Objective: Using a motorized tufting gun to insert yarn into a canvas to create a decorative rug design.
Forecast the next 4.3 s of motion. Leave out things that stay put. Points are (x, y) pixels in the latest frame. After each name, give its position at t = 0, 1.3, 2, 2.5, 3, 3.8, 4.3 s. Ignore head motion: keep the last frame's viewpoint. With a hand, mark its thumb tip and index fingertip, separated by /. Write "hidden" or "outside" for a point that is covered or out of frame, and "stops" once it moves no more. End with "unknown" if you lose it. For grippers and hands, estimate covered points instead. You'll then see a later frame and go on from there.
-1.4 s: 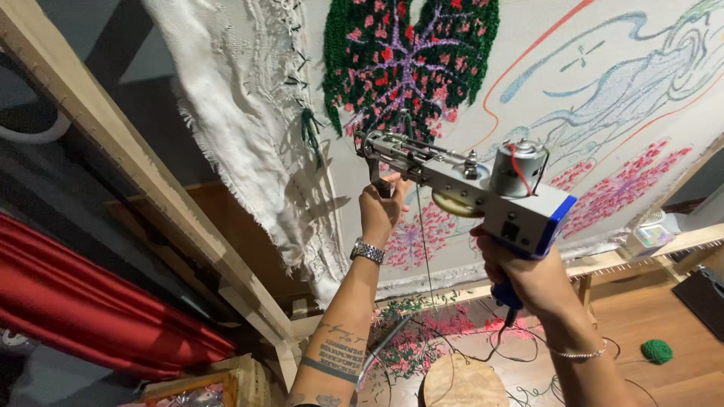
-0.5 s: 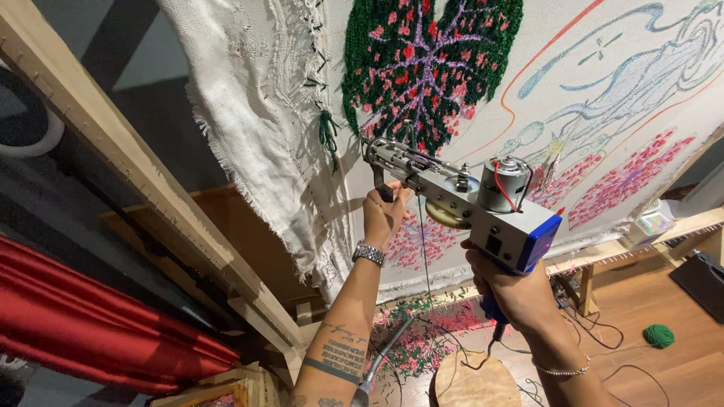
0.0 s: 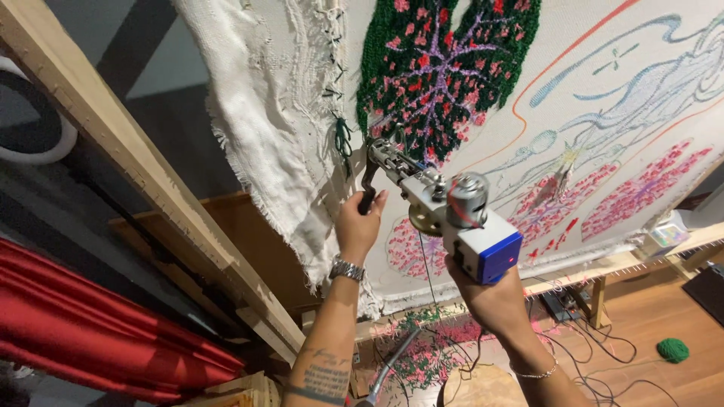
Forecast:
silver and blue tufting gun: (443, 209) (441, 207) (441, 206) (442, 205) (445, 203) (479, 210) (502, 203)
left hand: (381, 195)/(376, 201) (358, 179)/(346, 174) (356, 175)/(343, 169) (354, 172)/(341, 164) (352, 169)/(336, 159) (428, 195)/(430, 192) (435, 197)/(436, 199)
right hand: (449, 258)/(456, 242) (441, 271)/(441, 261) (441, 272)/(440, 262) (444, 272)/(442, 261) (445, 273)/(447, 269) (491, 274)/(489, 257) (509, 270)/(504, 251)

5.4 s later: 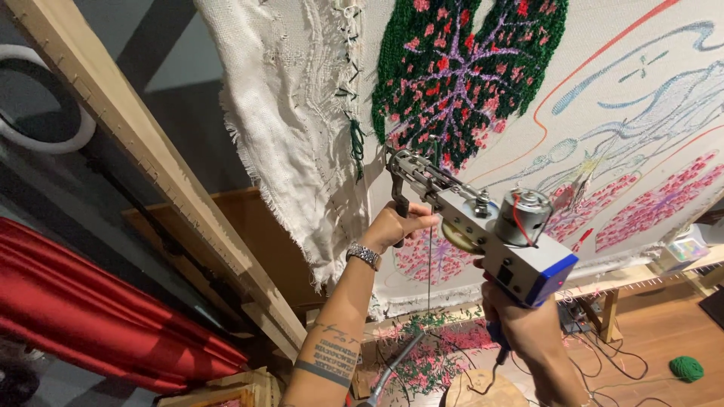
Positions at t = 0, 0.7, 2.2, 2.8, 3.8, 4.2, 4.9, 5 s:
silver and blue tufting gun: (476, 219) (454, 215) (461, 210) (460, 205) (466, 195) (469, 193) (520, 209) (522, 210)
left hand: (435, 220)/(431, 220) (399, 186)/(385, 208) (399, 177)/(383, 197) (398, 168)/(381, 192) (400, 161)/(389, 174) (400, 156)/(383, 175) (459, 198)/(459, 196) (465, 197)/(465, 202)
right hand: (485, 287)/(484, 271) (457, 281)/(457, 273) (460, 282)/(455, 270) (460, 276)/(455, 264) (467, 267)/(464, 253) (466, 266)/(462, 256) (529, 283)/(524, 262) (532, 284)/(527, 263)

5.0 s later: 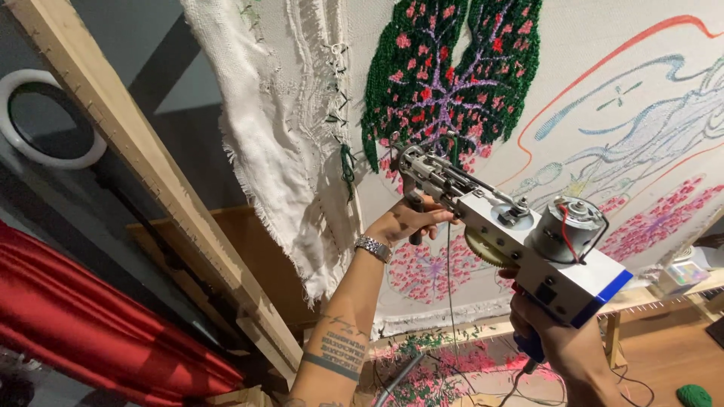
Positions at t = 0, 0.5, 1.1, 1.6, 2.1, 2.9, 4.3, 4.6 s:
silver and blue tufting gun: (505, 228) (477, 228) (484, 242) (475, 252) (448, 242) (436, 241) (442, 235) (445, 233)
left hand: (452, 216)/(452, 221) (435, 228)/(430, 232) (437, 234)/(437, 233) (431, 241)/(431, 243) (409, 227)/(407, 228) (393, 214)/(391, 226) (394, 204)/(389, 217) (395, 199)/(386, 217)
right hand: (514, 298)/(510, 278) (492, 296)/(487, 277) (497, 306)/(493, 288) (490, 312)/(486, 297) (461, 303)/(462, 289) (445, 305)/(447, 291) (446, 304)/(445, 293) (448, 300)/(445, 286)

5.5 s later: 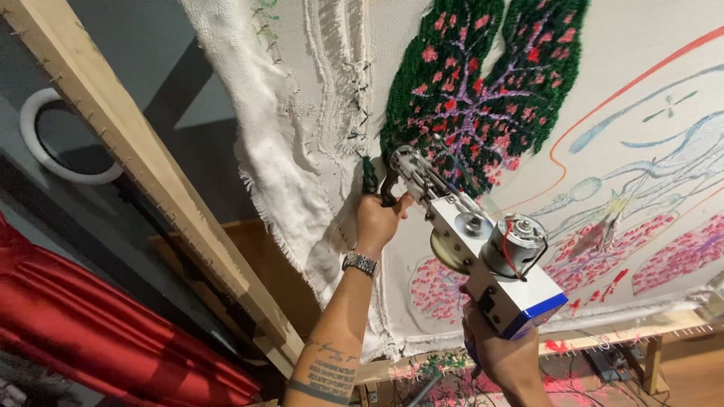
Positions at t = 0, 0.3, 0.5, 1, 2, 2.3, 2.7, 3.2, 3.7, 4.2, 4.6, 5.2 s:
silver and blue tufting gun: (471, 235) (469, 235) (471, 234) (510, 252) (485, 234) (464, 229) (461, 229) (469, 233) (473, 228) (538, 247) (534, 274) (489, 257)
left hand: (412, 197)/(402, 212) (411, 195)/(401, 214) (410, 196)/(408, 209) (450, 222)/(454, 225) (438, 221)/(428, 226) (419, 212)/(416, 215) (418, 203)/(409, 208) (421, 202)/(400, 199) (417, 197)/(411, 198) (464, 217)/(456, 214) (478, 274)/(474, 285) (428, 284)/(430, 292)
right hand: (467, 310)/(463, 297) (469, 307)/(465, 293) (472, 308)/(469, 291) (519, 329)/(519, 311) (498, 302)/(497, 289) (473, 299)/(477, 292) (468, 301)/(471, 293) (468, 310)/(465, 295) (473, 306)/(470, 289) (553, 330)/(559, 318) (579, 342)/(585, 330) (487, 203)/(506, 178)

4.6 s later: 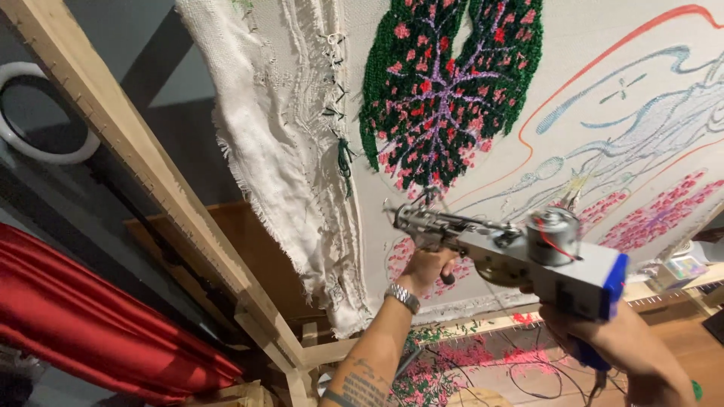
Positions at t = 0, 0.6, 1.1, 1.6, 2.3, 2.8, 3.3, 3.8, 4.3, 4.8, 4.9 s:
silver and blue tufting gun: (509, 251) (466, 238) (476, 251) (477, 252) (474, 253) (477, 262) (478, 267) (480, 273) (484, 276) stops
left hand: (456, 254)/(452, 265) (407, 266)/(410, 274) (410, 274)/(407, 264) (412, 269)/(417, 267) (408, 264)/(409, 258) (411, 266)/(413, 266) (410, 271)/(409, 265) (413, 275)/(411, 275) (416, 278)/(412, 273) (419, 274)/(416, 265) (420, 271)/(418, 262)
right hand: (551, 314)/(556, 302) (465, 183)/(484, 157) (376, 153)/(382, 150) (365, 160)/(380, 154) (377, 133)/(381, 131) (388, 139)/(393, 140) (375, 139)/(379, 138) (374, 138)/(377, 139) (377, 139)/(380, 136) (383, 151)/(387, 146) (393, 153)/(395, 150)

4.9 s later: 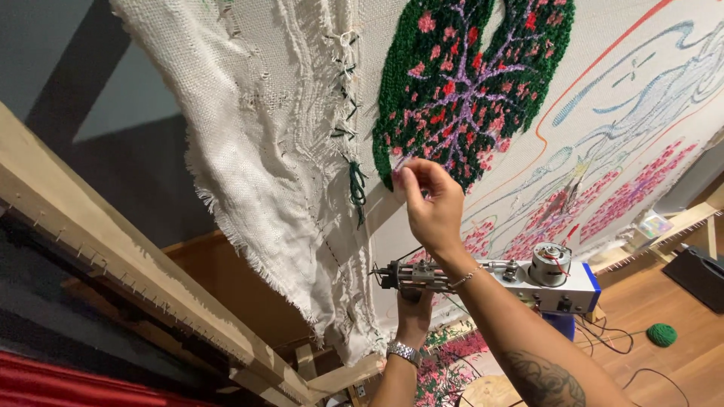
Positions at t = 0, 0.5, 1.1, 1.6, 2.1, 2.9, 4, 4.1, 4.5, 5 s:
left hand: (434, 284)/(429, 274) (438, 285)/(437, 282) (440, 294)/(436, 286) (436, 293)/(434, 289) (437, 295)/(434, 287) (430, 295)/(426, 287) (430, 300)/(429, 294) (431, 300)/(428, 291) (430, 300)/(428, 298) (430, 298)/(426, 297)
right hand: (401, 174)/(402, 169) (416, 170)/(415, 171) (428, 157)/(429, 158) (420, 155)/(423, 158) (412, 140)/(417, 137) (395, 155)/(403, 151) (385, 143)/(392, 141) (389, 139)/(394, 139) (379, 145)/(388, 144) (383, 135)/(390, 133)

